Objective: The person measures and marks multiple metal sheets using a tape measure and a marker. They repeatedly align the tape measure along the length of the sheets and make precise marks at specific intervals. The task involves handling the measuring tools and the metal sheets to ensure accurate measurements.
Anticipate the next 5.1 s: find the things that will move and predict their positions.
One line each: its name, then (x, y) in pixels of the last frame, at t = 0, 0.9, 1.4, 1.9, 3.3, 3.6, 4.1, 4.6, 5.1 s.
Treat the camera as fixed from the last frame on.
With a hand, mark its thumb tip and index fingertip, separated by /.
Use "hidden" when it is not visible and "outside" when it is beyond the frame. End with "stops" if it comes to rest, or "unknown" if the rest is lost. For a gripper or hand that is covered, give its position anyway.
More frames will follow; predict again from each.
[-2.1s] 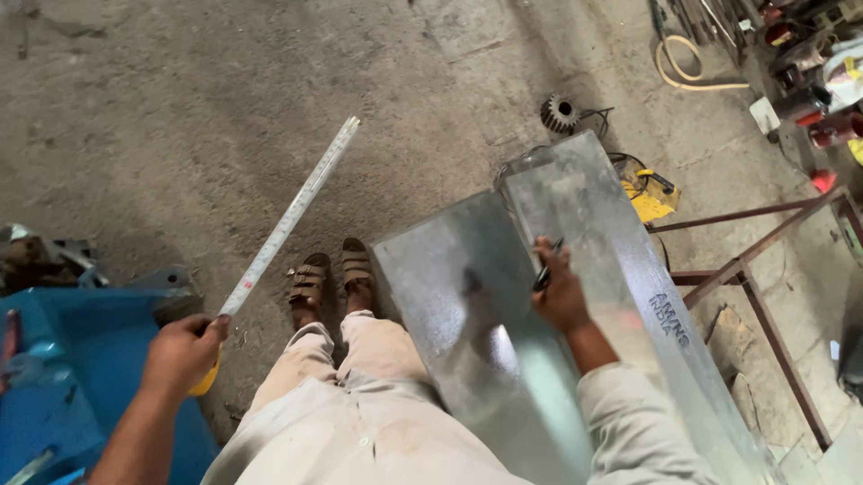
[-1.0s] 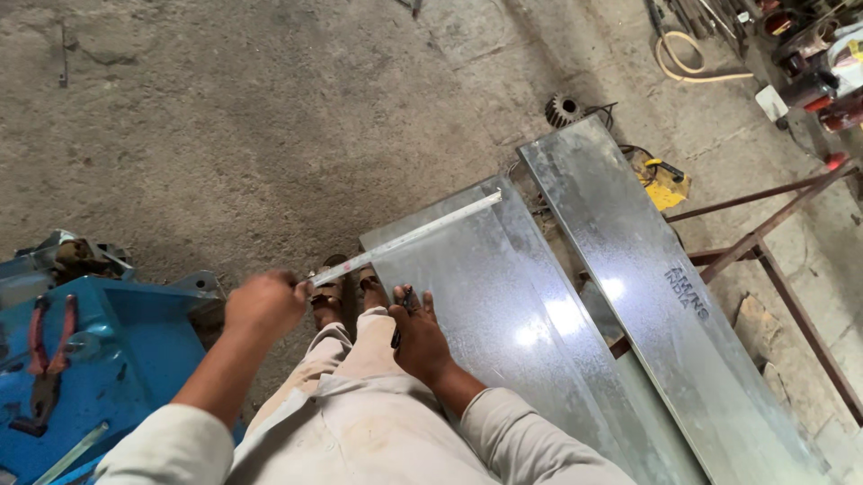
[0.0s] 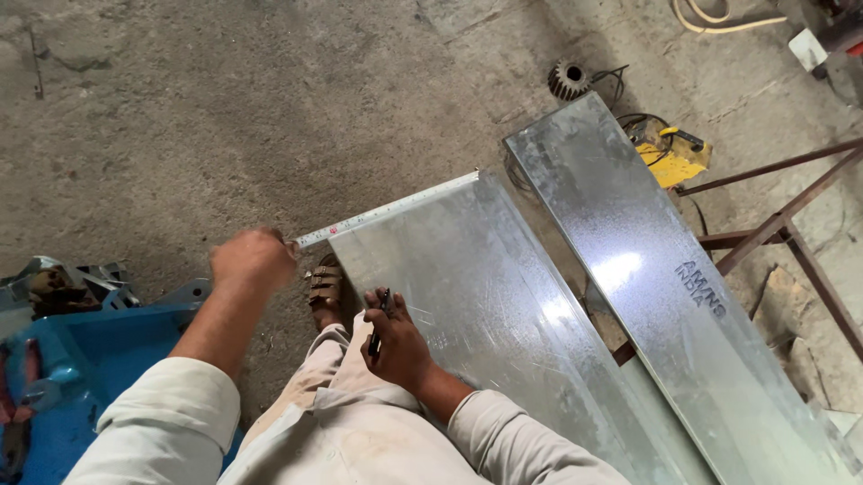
yellow tape measure with extended blade: (364, 220) (360, 216) (363, 212) (358, 212) (355, 212) (356, 210) (366, 205) (307, 268) (283, 296)
black marker pen: (379, 325) (419, 271) (387, 235) (382, 227) (378, 228) (389, 237) (374, 267) (410, 338) (455, 348)
left hand: (294, 247)/(276, 252) (291, 249)/(274, 253) (291, 249)/(274, 252) (291, 245)/(276, 248) (288, 244)/(276, 249) (288, 243)/(275, 248) (289, 246)/(275, 248) (239, 333)/(231, 338) (221, 373)/(215, 371)
right hand: (369, 336)/(368, 317) (420, 259)/(405, 251) (368, 233)/(368, 226) (365, 229)/(365, 222) (360, 229)/(360, 221) (371, 235)/(372, 234) (365, 288)/(365, 277) (409, 349)/(403, 331) (448, 356)/(446, 346)

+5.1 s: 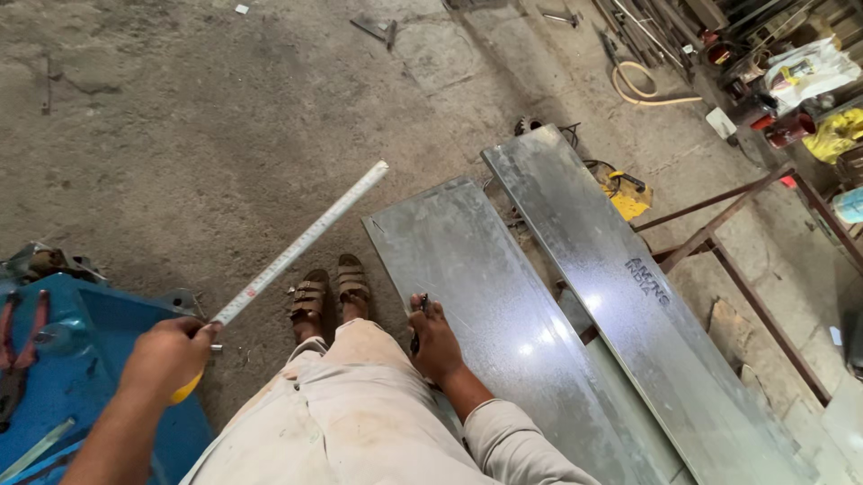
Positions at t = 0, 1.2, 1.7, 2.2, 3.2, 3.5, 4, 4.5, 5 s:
yellow tape measure with extended blade: (274, 271) (255, 273) (288, 275) (317, 251) (255, 271) (268, 259) (248, 254) (253, 259) (275, 234)
black marker pen: (419, 323) (437, 313) (511, 234) (525, 227) (526, 218) (519, 220) (520, 220) (404, 255) (359, 259)
galvanized metal sheet stamped AM/NS INDIA: (624, 294) (624, 294) (624, 294) (617, 318) (601, 306) (598, 309) (593, 296) (484, 310) (462, 325)
left hand: (215, 329)/(208, 332) (178, 338)/(169, 352) (239, 324)/(229, 334) (264, 289)/(255, 297) (199, 329)/(185, 339) (213, 310)/(202, 318) (197, 315)/(189, 323) (206, 321)/(201, 329) (216, 301)/(209, 307)
right hand: (414, 331)/(412, 321) (429, 314)/(431, 312) (492, 232)/(507, 219) (515, 230)/(523, 214) (497, 231)/(525, 212) (507, 232)/(517, 210) (513, 232)/(513, 210) (403, 270)/(395, 250) (356, 286)/(347, 264)

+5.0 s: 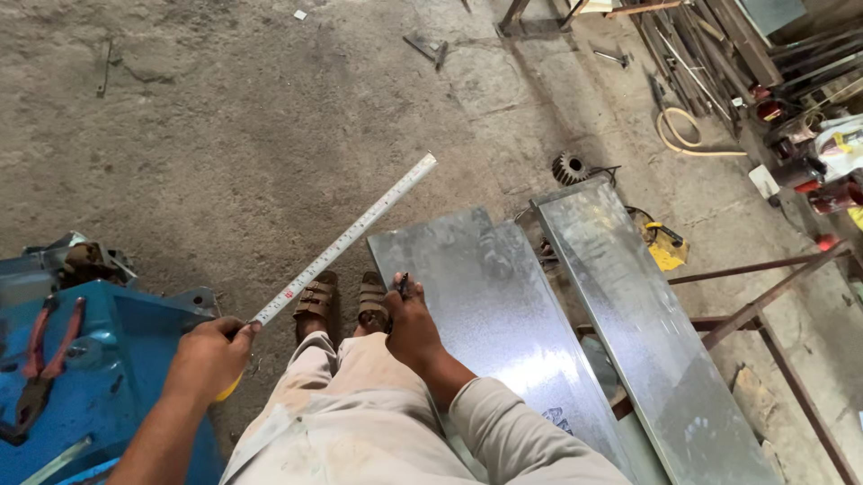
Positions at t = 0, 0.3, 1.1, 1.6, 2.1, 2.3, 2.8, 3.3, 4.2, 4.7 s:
yellow tape measure with extended blade: (318, 261) (354, 257) (384, 228) (392, 225) (392, 223) stops
black marker pen: (401, 294) (397, 294) (453, 289) (472, 257) (441, 250) (438, 249) (431, 246) (409, 237) (416, 242) (408, 234)
left hand: (254, 329)/(246, 332) (289, 292)/(274, 297) (320, 248)/(306, 244) (335, 248)/(315, 249) (334, 238)/(315, 242) stops
right hand: (394, 322)/(388, 299) (391, 314)/(389, 293) (444, 282)/(442, 281) (466, 259)/(464, 249) (430, 255)/(433, 244) (428, 253)/(430, 243) (419, 249)/(420, 239) (400, 241)/(397, 231) (398, 245)/(400, 239) (400, 239)/(393, 227)

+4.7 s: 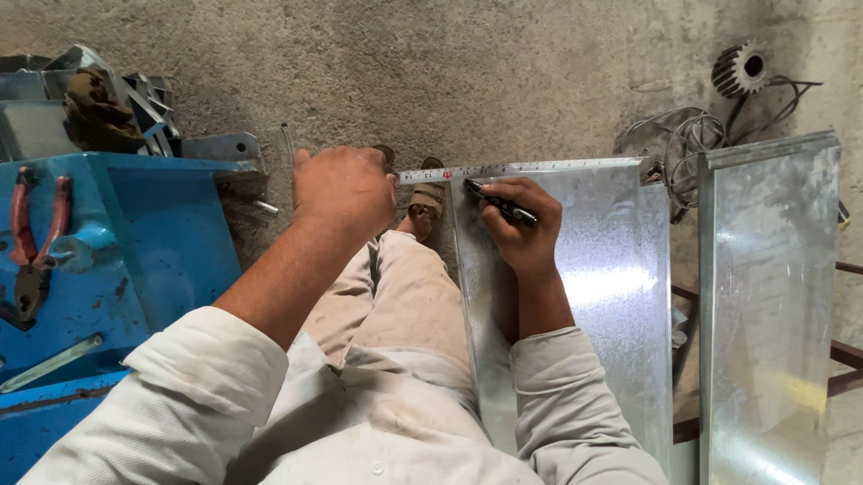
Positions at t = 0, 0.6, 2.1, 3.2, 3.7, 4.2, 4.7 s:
yellow tape measure with extended blade: (485, 171) (486, 170) (485, 172) (380, 186) (390, 203) (333, 218) (357, 224)
black marker pen: (503, 203) (518, 205) (502, 198) (491, 299) (491, 319) (508, 320) (518, 308)
left hand: (392, 182)/(371, 179) (391, 180)/(375, 179) (392, 183)/(375, 179) (286, 255)/(273, 255) (287, 268)/(270, 263) (239, 294)/(225, 283) (262, 297)/(250, 288)
right hand: (489, 206)/(485, 189) (499, 215)/(497, 212) (486, 202)/(480, 187) (487, 311)/(489, 289) (487, 329)/(489, 311) (505, 329)/(506, 315) (514, 318)/(516, 300)

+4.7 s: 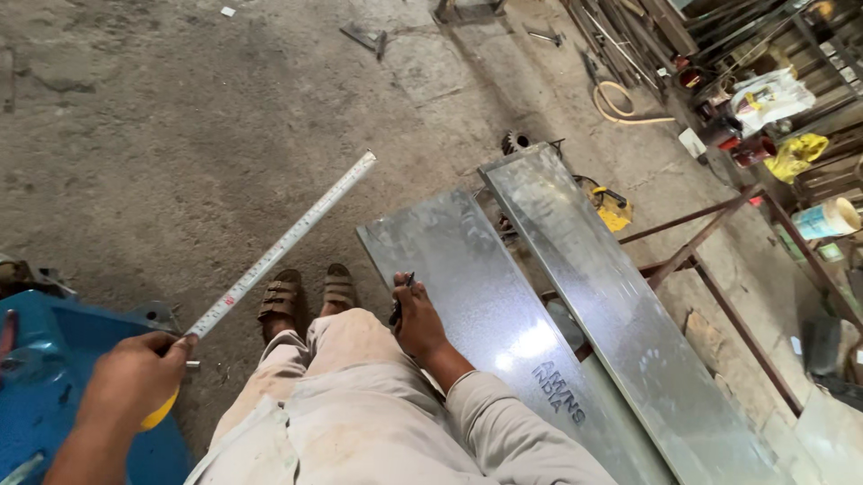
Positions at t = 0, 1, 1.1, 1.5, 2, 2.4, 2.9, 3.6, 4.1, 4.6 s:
yellow tape measure with extended blade: (256, 272) (301, 269) (295, 259) (293, 240) (260, 268) (266, 257) (219, 286) (297, 259) (323, 232) (334, 216)
black marker pen: (402, 300) (548, 263) (545, 263) (536, 266) (531, 275) (436, 313) (407, 301) (453, 280) (408, 302) (407, 311)
plain galvanized metal sheet: (614, 307) (605, 315) (607, 314) (597, 308) (588, 307) (503, 321) (480, 327) (494, 332) (459, 336) (459, 314)
left hand: (191, 342)/(180, 349) (238, 318)/(221, 324) (228, 311)/(212, 319) (225, 299)/(208, 306) (196, 330)/(183, 335) (201, 326)/(190, 331) (168, 364)/(161, 378) (233, 313)/(219, 317) (265, 260)/(244, 264) (276, 237)/(259, 236)
right hand: (402, 310)/(396, 294) (516, 279)/(546, 256) (518, 280)/(544, 255) (525, 279)/(533, 259) (525, 286)/(524, 268) (439, 335)/(428, 311) (401, 317)/(400, 296) (428, 286)/(450, 271) (385, 311)/(403, 296) (383, 318)/(400, 304)

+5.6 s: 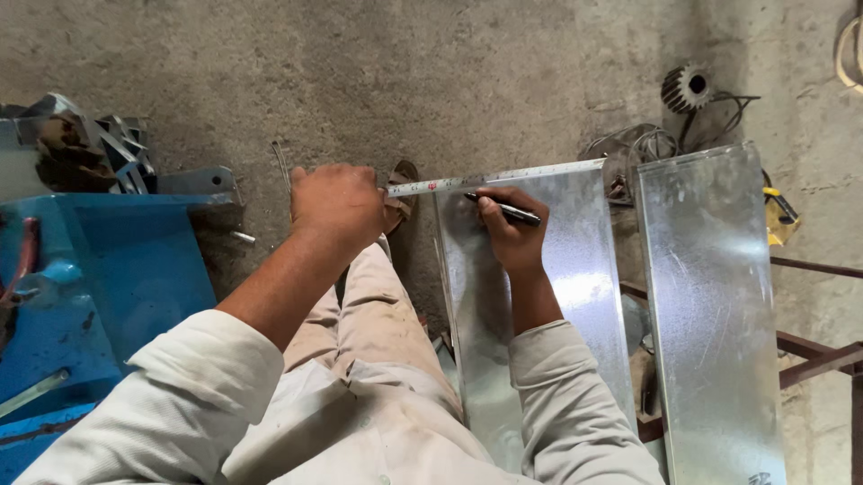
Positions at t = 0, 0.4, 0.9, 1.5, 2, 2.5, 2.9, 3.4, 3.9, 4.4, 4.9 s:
yellow tape measure with extended blade: (461, 182) (464, 180) (463, 177) (465, 177) (464, 178) (466, 177) (444, 146) (348, 254) (306, 249) (346, 255) (375, 260)
black marker pen: (504, 209) (495, 205) (489, 201) (488, 202) (488, 202) (515, 201) (502, 325) (493, 328) (494, 375) (501, 388) (495, 367)
left hand: (387, 206)/(362, 200) (388, 197)/(368, 195) (387, 197)/(367, 197) (386, 194)/(365, 195) (387, 193)/(365, 199) (389, 192)/(366, 198) (341, 232)/(339, 236) (262, 351)/(258, 360) (207, 371)/(206, 384) (250, 361)/(243, 367) (276, 356)/(271, 353)
right hand: (483, 198)/(480, 189) (474, 198)/(476, 192) (471, 196)/(471, 187) (469, 197)/(471, 189) (468, 196)/(471, 189) (498, 192)/(498, 184) (474, 323)/(484, 314) (464, 336)/(484, 321) (480, 390)/(487, 370) (469, 395)/(494, 385) (467, 376)/(490, 364)

